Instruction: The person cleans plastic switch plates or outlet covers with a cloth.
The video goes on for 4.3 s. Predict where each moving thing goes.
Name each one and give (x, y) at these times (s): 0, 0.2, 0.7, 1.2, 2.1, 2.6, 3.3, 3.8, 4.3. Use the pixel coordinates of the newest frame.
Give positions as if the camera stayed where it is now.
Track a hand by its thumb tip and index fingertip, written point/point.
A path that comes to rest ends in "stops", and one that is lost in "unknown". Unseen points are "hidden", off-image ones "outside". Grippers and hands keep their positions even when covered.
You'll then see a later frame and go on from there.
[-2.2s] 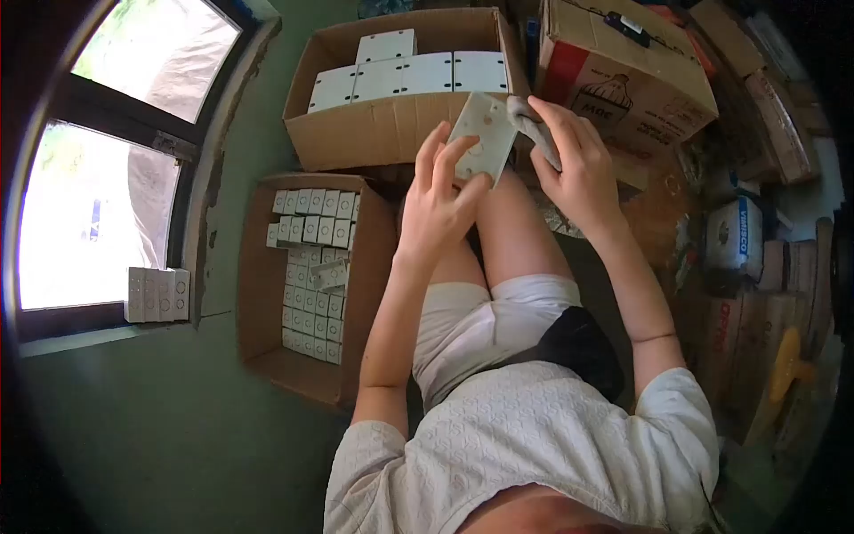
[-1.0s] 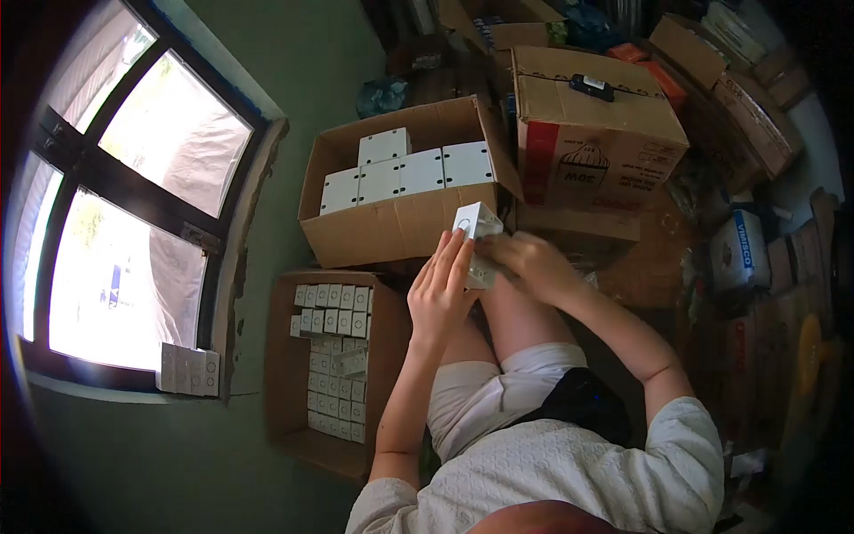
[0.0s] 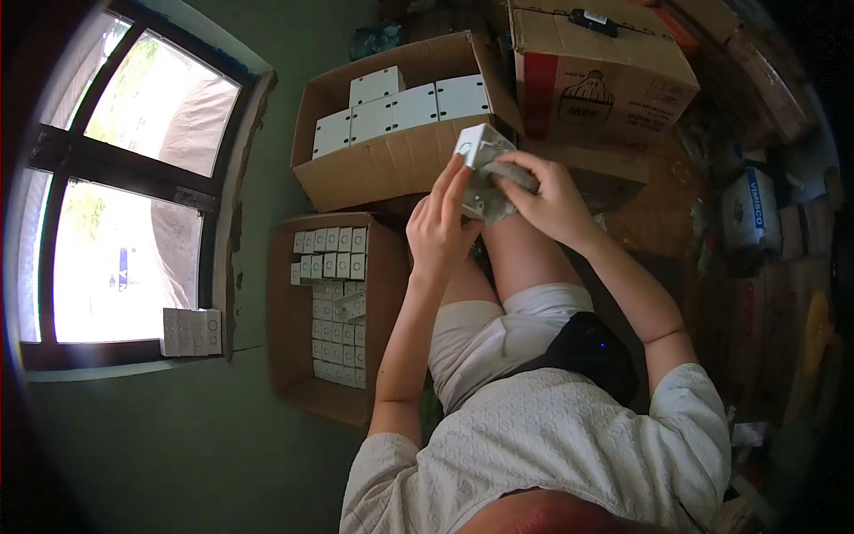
grey cleaning cloth: (508, 178) (496, 201) (505, 176) (486, 168) (498, 159) (497, 160) (523, 217) (502, 228) (487, 232)
white plastic switch box: (484, 168) (487, 171) (464, 182) (473, 192) (471, 180) (468, 178) (296, 243) (156, 322) (157, 331)
left hand: (477, 207)/(461, 167) (480, 210)/(468, 173) (478, 219)/(442, 170) (477, 232)/(456, 177) (478, 220)/(458, 171) (464, 219)/(456, 175) (311, 267)/(284, 236) (157, 330)/(144, 316) (248, 325)/(242, 317)
right hand: (501, 180)/(494, 167) (482, 202)/(475, 196) (500, 183)/(493, 166) (485, 165)/(489, 147) (480, 174)/(475, 150) (490, 174)/(477, 149) (508, 206)/(501, 197) (494, 214)/(494, 220) (485, 233)/(485, 220)

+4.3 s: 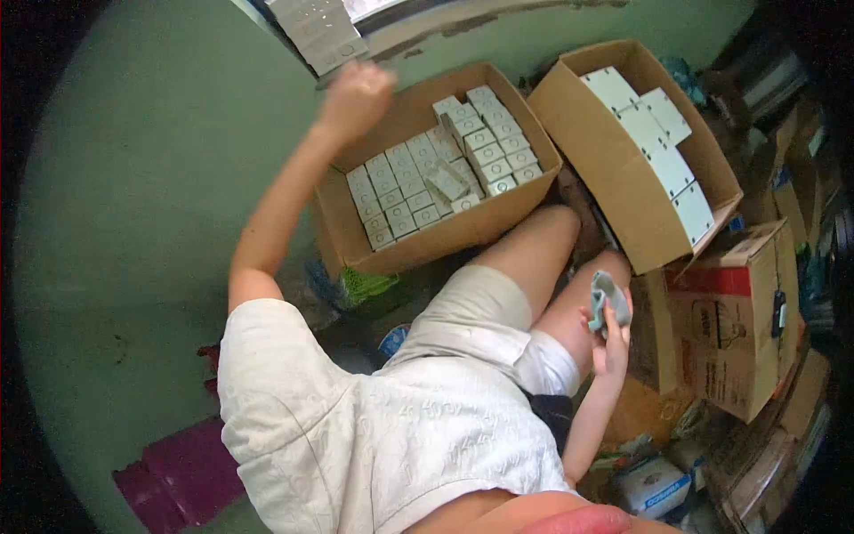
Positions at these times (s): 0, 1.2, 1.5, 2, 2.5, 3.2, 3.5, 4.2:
grey cleaning cloth: (606, 300) (667, 260) (672, 264) (666, 252) (697, 268) (655, 281) (643, 270) (645, 282)
white plastic switch box: (447, 182) (617, 257) (646, 261) (665, 258) (663, 273) (662, 264) (663, 259) (657, 257)
left hand: (385, 93)/(388, 81) (638, 214)/(629, 244) (649, 211)/(638, 256) (656, 199)/(650, 247) (691, 264)/(679, 269) (667, 238)/(648, 265) (660, 219)/(631, 256) (648, 216)/(622, 251)
right hand: (608, 303)/(612, 291) (661, 287)/(681, 275) (655, 297)/(675, 274) (639, 289)/(665, 268) (671, 297)/(706, 278) (635, 305)/(663, 285) (632, 309)/(655, 279) (629, 309)/(663, 275)

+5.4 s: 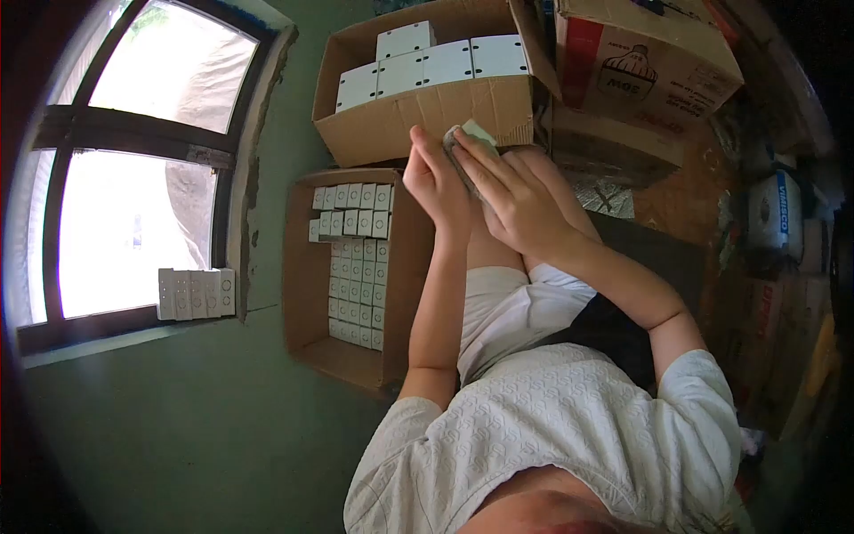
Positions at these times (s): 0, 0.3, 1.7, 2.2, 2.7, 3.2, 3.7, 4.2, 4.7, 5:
grey cleaning cloth: (458, 150) (476, 127) (493, 129) (500, 131) (487, 143) (498, 120) (491, 140) (520, 131) (531, 147) (515, 137)
white plastic switch box: (472, 147) (466, 156) (495, 146) (490, 130) (496, 136) (456, 145) (485, 127) (485, 133) (479, 146) (472, 151)
left hand: (407, 139)/(440, 164) (403, 153)/(439, 171) (435, 145)/(462, 182) (433, 140)/(469, 129) (436, 135)/(473, 132) (412, 148)/(440, 130) (423, 132)/(451, 122) (428, 129)/(460, 122) (434, 143)/(470, 131) (428, 145)/(474, 130)
right hand: (485, 189)/(465, 140) (500, 171)/(483, 120) (522, 174)/(493, 134) (519, 178)/(490, 133) (512, 181)/(486, 139) (504, 156)/(481, 118) (495, 171)/(462, 137) (526, 163)/(493, 129) (524, 179)/(499, 147) (508, 171)/(507, 115)

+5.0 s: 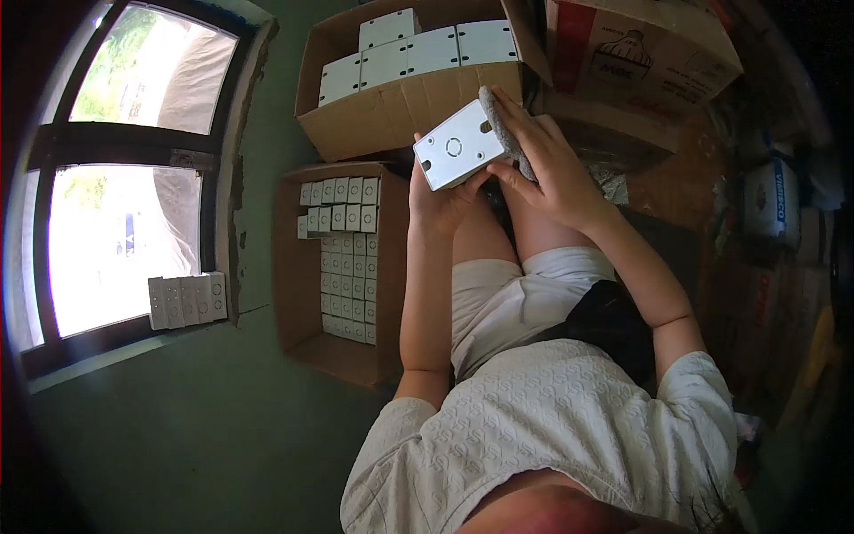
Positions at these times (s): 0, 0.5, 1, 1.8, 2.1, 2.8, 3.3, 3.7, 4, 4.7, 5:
grey cleaning cloth: (503, 129) (515, 168) (515, 205) (489, 210) (474, 223) (469, 237) (472, 239) (475, 240) (475, 233) (477, 194) (441, 149)
white plastic switch box: (458, 146) (463, 119) (445, 181) (130, 293) (138, 292) (139, 312) stops
white plastic switch box: hidden hidden hidden (364, 269) (364, 269) (364, 269) (364, 269) (364, 269) (364, 269) (356, 255) (392, 169)
left hand: (412, 139)/(460, 122) (413, 149)/(458, 111) (408, 182)/(453, 169) (145, 299)/(124, 296) (141, 297)/(128, 291) (172, 267)/(164, 266) (195, 255)/(185, 260) (208, 274)/(202, 279) (304, 252)/(297, 252) (371, 266)/(347, 249) (404, 187)/(372, 161)
right hand: (496, 165)/(494, 106) (492, 178)/(505, 136) (500, 162)/(493, 159) (474, 193)/(469, 182) (458, 208)/(453, 196) (453, 228)/(448, 218) (454, 230)/(451, 219) (458, 233)/(455, 222) (460, 225)/(469, 205) (476, 187)/(472, 177) (447, 151)/(427, 118)

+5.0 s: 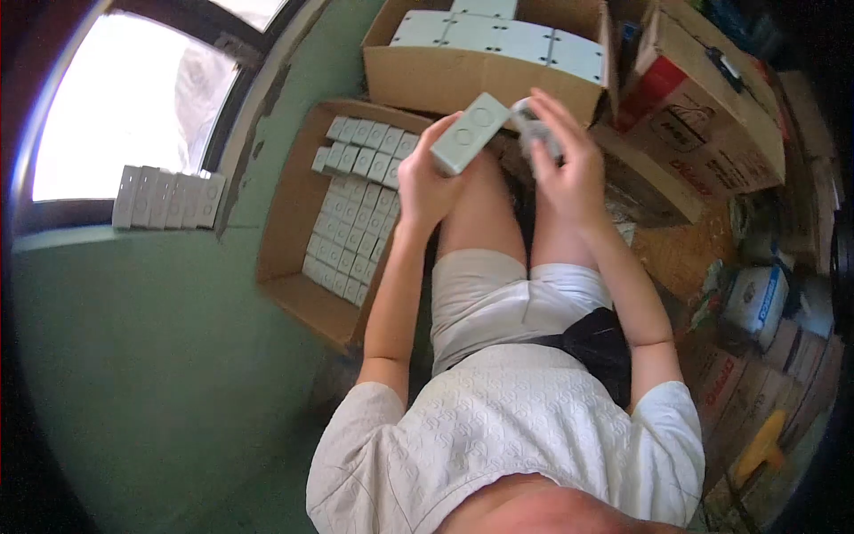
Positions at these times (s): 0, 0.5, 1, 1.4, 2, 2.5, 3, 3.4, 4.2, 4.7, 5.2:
grey cleaning cloth: (534, 133) (571, 157) (580, 132) (593, 132) (542, 158) (600, 138) (614, 139) (606, 140) (555, 164) (566, 142) (592, 173)
white plastic switch box: (470, 132) (568, 123) (558, 129) (559, 138) (559, 130) (570, 147) (565, 155) (579, 150) (560, 142) (552, 165) (554, 154)
left hand: (471, 154)/(453, 115) (561, 149)/(555, 103) (552, 149)/(546, 109) (550, 160)/(552, 122) (544, 154)/(541, 115) (559, 163)/(557, 129) (558, 174)/(549, 129) (580, 179)/(569, 115) (553, 166)/(548, 119) (556, 174)/(552, 134) (560, 169)/(539, 127)
right hand: (537, 138)/(534, 100) (570, 162)/(558, 123) (587, 156)/(571, 113) (594, 161)/(590, 114) (561, 184)/(544, 134) (593, 176)/(591, 120) (600, 158)/(614, 106) (616, 147)/(614, 109) (574, 182)/(554, 132) (579, 184)/(558, 130) (581, 183)/(578, 124)

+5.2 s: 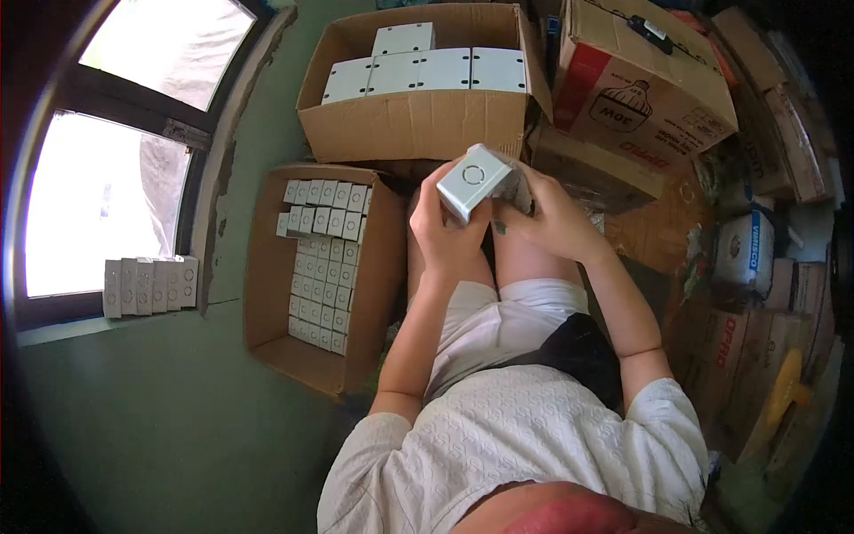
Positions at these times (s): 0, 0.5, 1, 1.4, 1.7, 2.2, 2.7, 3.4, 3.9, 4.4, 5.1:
grey cleaning cloth: (515, 191) (464, 209) (460, 210) (460, 200) (452, 213) (520, 149) (505, 173) (483, 202) (513, 173) (492, 203) (494, 201)
white plastic switch box: (475, 182) (474, 166) (463, 166) (470, 169) (471, 164) (480, 185) (476, 189) (475, 191) (489, 194) (463, 186) (465, 184)
left hand: (486, 194)/(455, 160) (457, 182)/(447, 160) (447, 194)/(434, 172) (452, 195)/(436, 171) (453, 205)/(439, 171) (489, 213)/(457, 176) (482, 218)/(468, 161) (475, 223)/(464, 177) (473, 220)/(472, 168) (429, 185)/(462, 172) (418, 186)/(447, 172)
right hand: (507, 203)/(491, 147) (488, 218)/(457, 178) (489, 203)/(452, 161) (493, 201)/(449, 161) (480, 219)/(441, 179) (510, 174)/(497, 127) (502, 189)/(493, 140) (505, 211)/(467, 170) (515, 199)/(506, 144) (496, 205)/(485, 160) (483, 219)/(471, 175)

